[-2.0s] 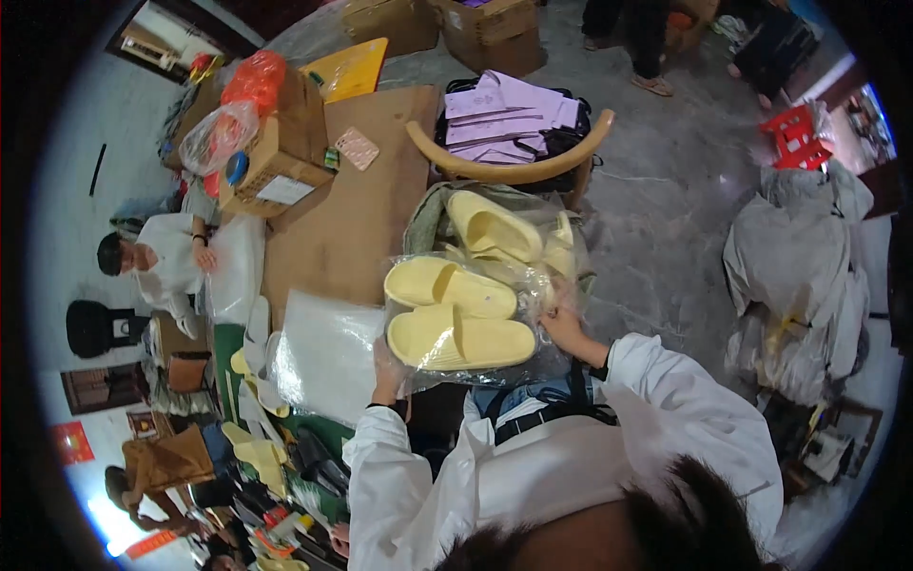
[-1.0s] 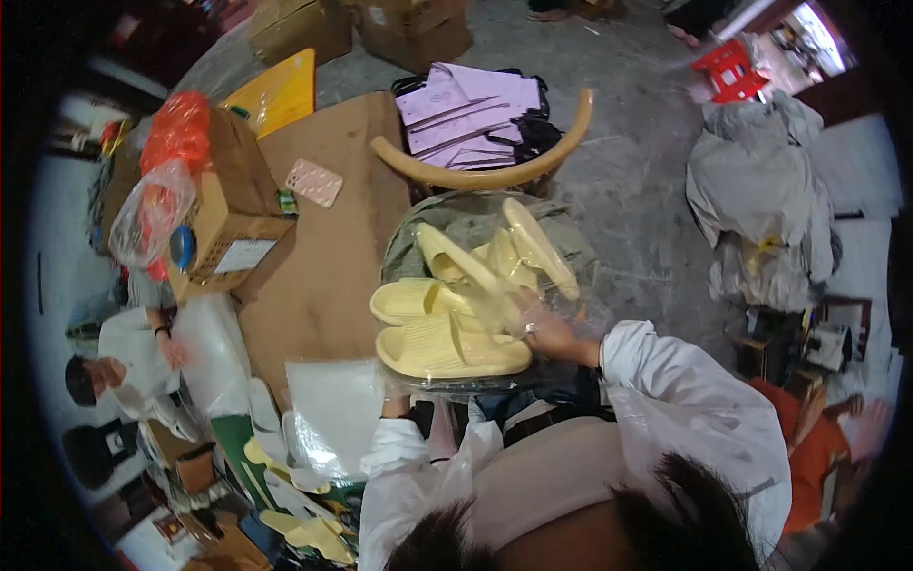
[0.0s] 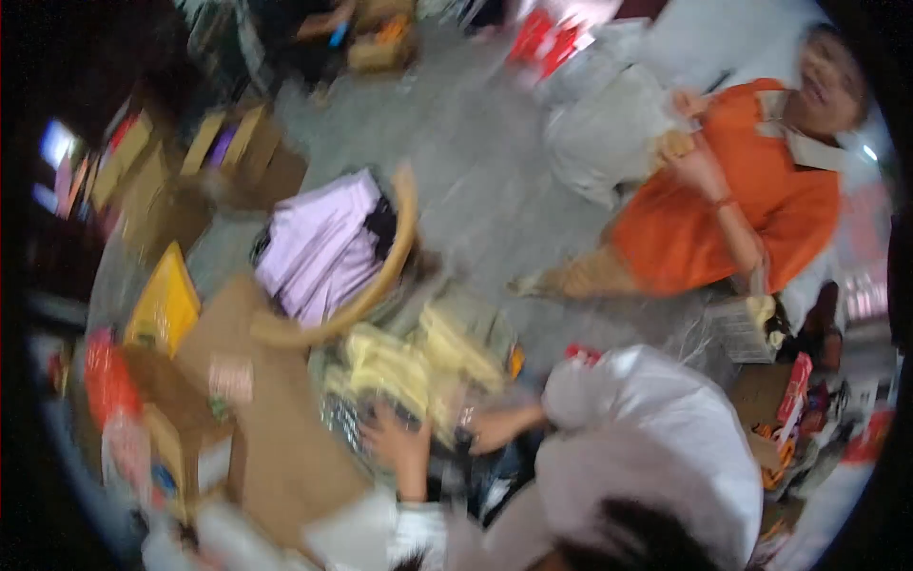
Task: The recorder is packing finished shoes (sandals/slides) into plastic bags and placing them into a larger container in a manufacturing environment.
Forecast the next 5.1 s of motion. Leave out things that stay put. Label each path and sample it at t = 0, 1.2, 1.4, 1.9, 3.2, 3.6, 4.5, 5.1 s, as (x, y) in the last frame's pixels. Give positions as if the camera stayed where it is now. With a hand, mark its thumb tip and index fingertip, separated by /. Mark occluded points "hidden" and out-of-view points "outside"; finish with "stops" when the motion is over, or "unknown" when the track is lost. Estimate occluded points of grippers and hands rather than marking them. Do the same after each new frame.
bundle of bagged yellow and black slides: (374, 388) (365, 425) (373, 429) (389, 438) (408, 420) (408, 420) (390, 390) (394, 431)
green woven sack: (425, 364) (413, 391) (415, 399) (418, 388) (402, 396) (418, 427) (422, 468) (372, 535)
stack of clear plastic bags: (354, 531) (354, 531) (354, 531) (354, 531) (354, 531) (354, 531) (354, 531) outside
left hand: (427, 421)/(368, 404) (441, 429)/(410, 398) unknown
right hand: (472, 454)/(446, 420) (429, 302)/(421, 292) (417, 321)/(409, 311) (419, 310)/(413, 298) (457, 279)/(450, 264) (396, 231)/(392, 235) (429, 420)/(409, 422) (389, 447)/(372, 429)

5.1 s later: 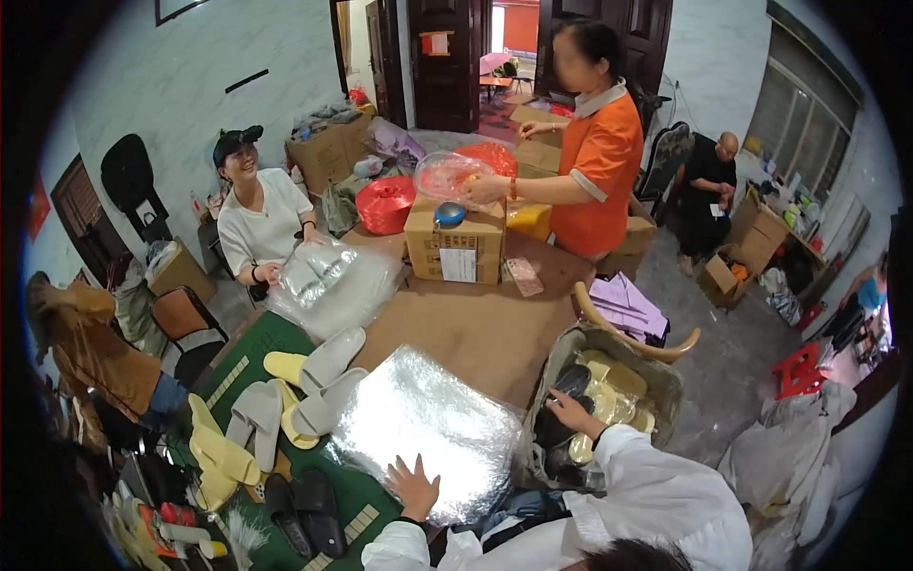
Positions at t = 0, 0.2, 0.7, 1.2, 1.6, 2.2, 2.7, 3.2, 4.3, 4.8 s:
pair of black slides: outside outside outside outside outside (306, 530) (310, 512) (364, 456) (401, 442) (401, 416)
left hand: (439, 478)/(417, 456) (419, 476)/(379, 465) (401, 472)/(369, 473) (401, 473)/(379, 467) (419, 485)/(391, 487) (312, 514)/(301, 546) (326, 540)/(302, 531) (356, 465)/(347, 463) (466, 494)/(460, 478) (469, 478)/(455, 467)
right hand: (547, 402)/(549, 389) (518, 414)/(529, 410) (540, 407)/(546, 402) (480, 422)/(465, 412) (468, 453)/(453, 446) (471, 457)/(455, 446) (468, 457)/(464, 449) (458, 456)/(454, 448) (378, 463)/(387, 441) (391, 418)/(398, 401)

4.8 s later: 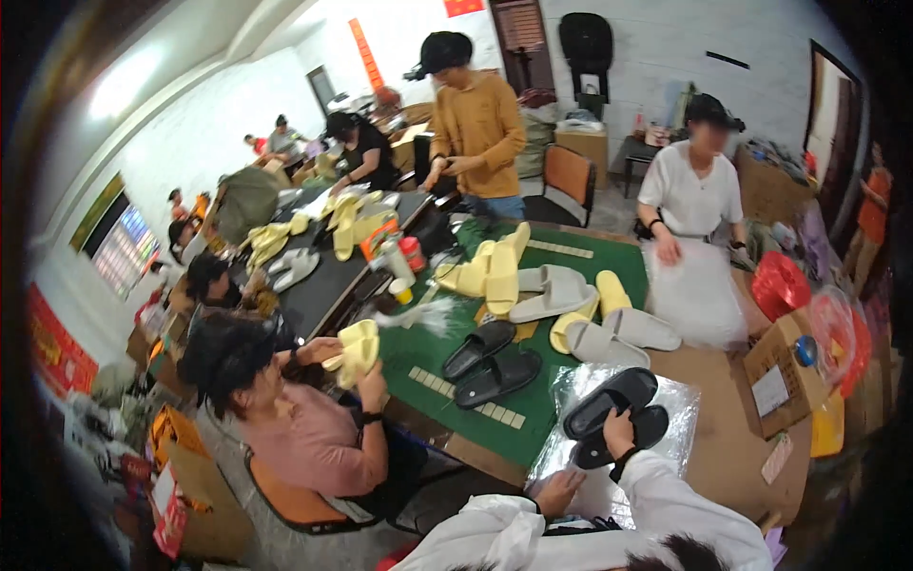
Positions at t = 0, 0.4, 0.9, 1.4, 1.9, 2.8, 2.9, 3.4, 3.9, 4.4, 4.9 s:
pair of black slides: (616, 417) (654, 457) (653, 519) (627, 532) (628, 522) (624, 509) (625, 511) (627, 515) (622, 507) (643, 492) (653, 486)
clear plastic bag: hidden hidden hidden hidden hidden hidden hidden hidden (637, 428) (655, 432) (681, 430)
left hand: (572, 497)/(581, 482) (579, 510)/(596, 503) (594, 474)/(604, 466) (605, 452)/(609, 450) (606, 449)/(617, 445) (596, 463)/(607, 453) (594, 465)/(605, 455) (601, 441)/(610, 432) (617, 431)/(626, 419) (626, 432)/(637, 415) (638, 458)/(664, 449)
right hand: (614, 410)/(631, 408) (654, 462)/(659, 454) (657, 520)/(646, 517) (630, 518)/(620, 512) (631, 516)/(622, 519) (627, 496)/(619, 496) (630, 498)/(621, 498) (632, 501)/(622, 499) (626, 490)/(620, 491) (614, 484)/(627, 477) (627, 481)/(640, 478)

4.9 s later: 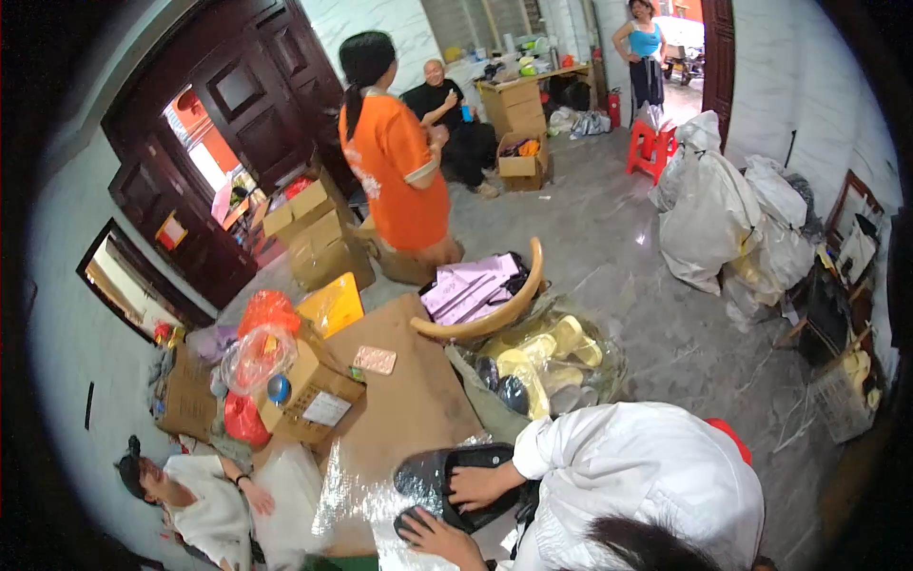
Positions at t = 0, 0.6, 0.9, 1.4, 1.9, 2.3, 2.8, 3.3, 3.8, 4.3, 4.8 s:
pair of black slides: (456, 488) (414, 477) (407, 455) (431, 488) (447, 472) (436, 478) (445, 488) (436, 488) (447, 488) (422, 507) (433, 484)
clear plastic bag: (399, 492) (396, 469) (400, 456) (436, 487) (451, 469) (442, 478) (440, 485) (438, 488) (447, 488) (413, 505) (436, 484)
left hand: (444, 517)/(422, 502) (451, 531)/(418, 522) (473, 524)/(430, 519) (456, 522)/(425, 516) (454, 512)/(433, 497) (405, 529)/(388, 516) (402, 541)/(399, 529) (396, 540)/(407, 536) (397, 541)/(412, 538) (379, 538)/(373, 528) (461, 501)/(462, 494)
right hand: (470, 503)/(461, 493) (429, 493)/(426, 483) (405, 484)/(398, 475) (464, 459)/(443, 447) (479, 420)/(474, 410) (444, 417)/(437, 422) (434, 419)/(426, 426) (435, 421)/(437, 429) (438, 424)/(446, 431) (434, 439)/(427, 421) (437, 463)/(439, 493)

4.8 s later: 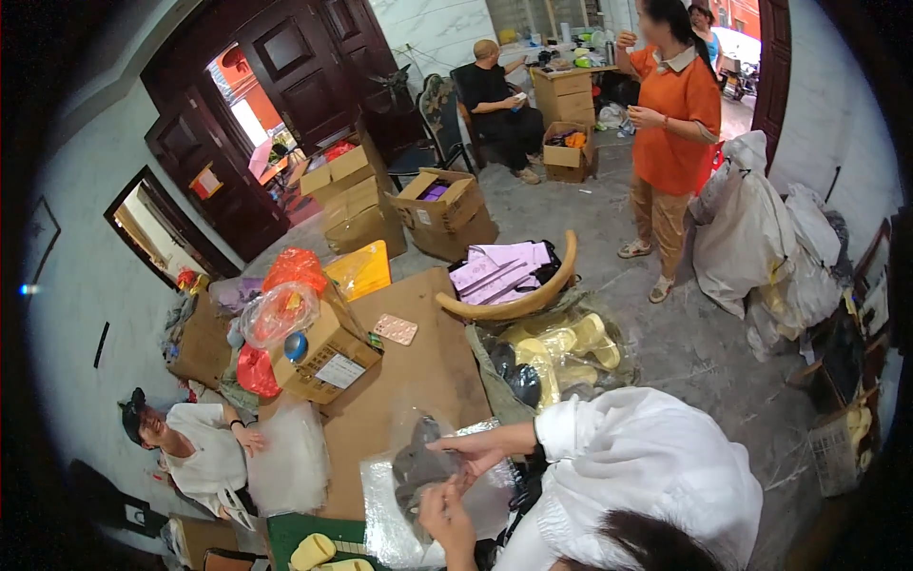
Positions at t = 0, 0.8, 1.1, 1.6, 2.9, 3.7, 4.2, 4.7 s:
pair of black slides: (425, 468) (412, 439) (412, 418) (416, 421) (449, 432) (389, 414) stops
clear plastic bag: (428, 468) (421, 442) (421, 424) (426, 419) (461, 436) (397, 412) stops
left hand: (450, 488)/(453, 482) (497, 490)/(492, 486) (499, 496)/(495, 480) (455, 502)/(452, 490) (503, 515)/(497, 510) (344, 482)/(322, 471) (398, 546)/(387, 541) (414, 550)/(407, 549)
right hand: (432, 448)/(430, 477) (452, 449)/(443, 454) (452, 429)/(447, 431) (463, 421)/(445, 406) (461, 399)/(457, 400) outside outside outside

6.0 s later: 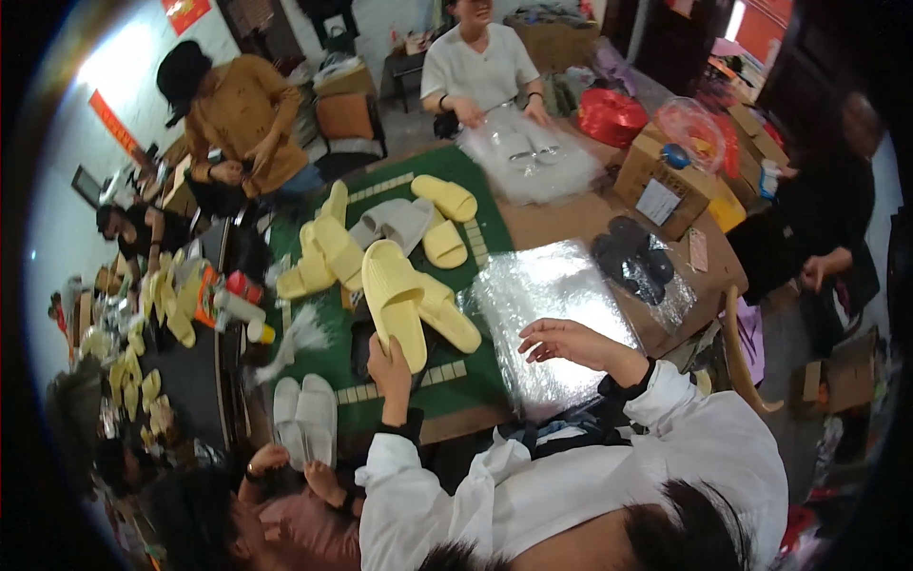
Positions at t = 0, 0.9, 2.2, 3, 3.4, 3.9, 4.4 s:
pair of yellow slides: (414, 304) (582, 295) (560, 321) (637, 382) (605, 404) stops
left hand: (394, 338)/(387, 332) (576, 334)/(581, 322) (560, 411)/(566, 394) (564, 386)/(562, 377) (545, 363)/(543, 363) (544, 371)/(552, 359) (539, 361)/(539, 357)
right hand: (539, 336)/(526, 338) (598, 323)/(589, 300) (559, 337)/(557, 328) (648, 378)/(641, 372) (617, 404)/(608, 402) (608, 396)/(600, 397) (609, 396)/(602, 397)

